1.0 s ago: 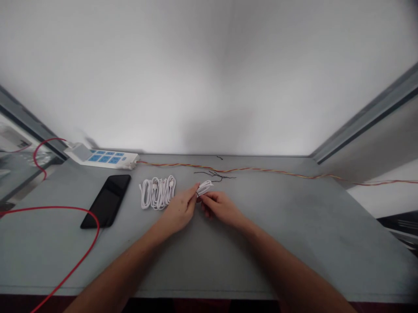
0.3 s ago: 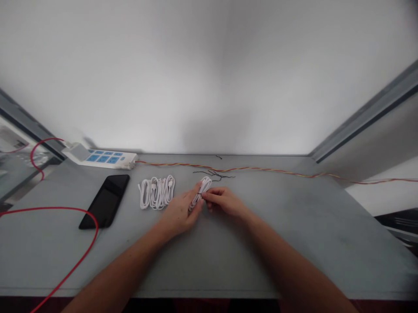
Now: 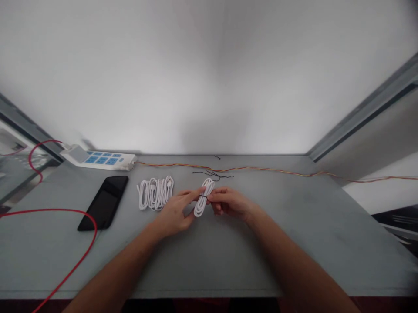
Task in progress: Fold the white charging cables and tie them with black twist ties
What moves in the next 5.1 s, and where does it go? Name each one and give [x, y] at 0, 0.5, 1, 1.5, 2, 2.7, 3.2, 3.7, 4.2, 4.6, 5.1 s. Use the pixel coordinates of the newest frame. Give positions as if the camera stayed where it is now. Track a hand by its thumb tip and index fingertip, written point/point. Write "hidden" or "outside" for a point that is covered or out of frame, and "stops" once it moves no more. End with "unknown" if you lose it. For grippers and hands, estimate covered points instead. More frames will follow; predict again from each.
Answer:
white cable bundle with black twist tie: [204, 197] [196, 205] [199, 198] [232, 190] [240, 188] stops
white charging cable: [167, 191] [167, 191] [167, 191] [174, 192] [193, 201] [200, 202] [201, 205] [202, 200] [202, 197] [200, 197] [200, 192]
left hand: [195, 209]/[208, 187] [198, 197]/[200, 187] [200, 197]/[193, 218] [174, 185]/[177, 182] [179, 189]/[183, 186] [195, 202]/[198, 196] [199, 205]/[204, 194] [200, 195]/[196, 183] [188, 185]/[184, 177] [190, 186]/[190, 182] [179, 178]/[181, 175]
right hand: [207, 197]/[208, 204] [201, 204]/[206, 214] [203, 196]/[205, 206] [231, 179]/[235, 181] [200, 200]/[192, 189] [209, 191]/[211, 193] [203, 201]/[203, 204] [207, 199]/[205, 196] [219, 177]/[215, 183] [221, 180]/[222, 187] [226, 174]/[223, 176]

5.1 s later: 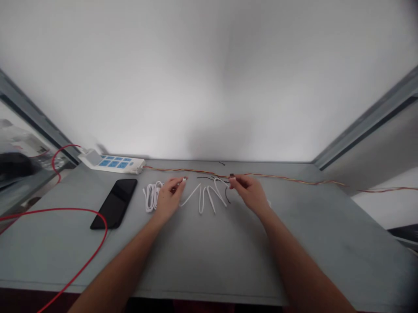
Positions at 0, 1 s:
left hand: [185, 182]/[188, 180] [197, 197]/[201, 195]
right hand: [231, 179]/[228, 182] [218, 200]/[215, 198]

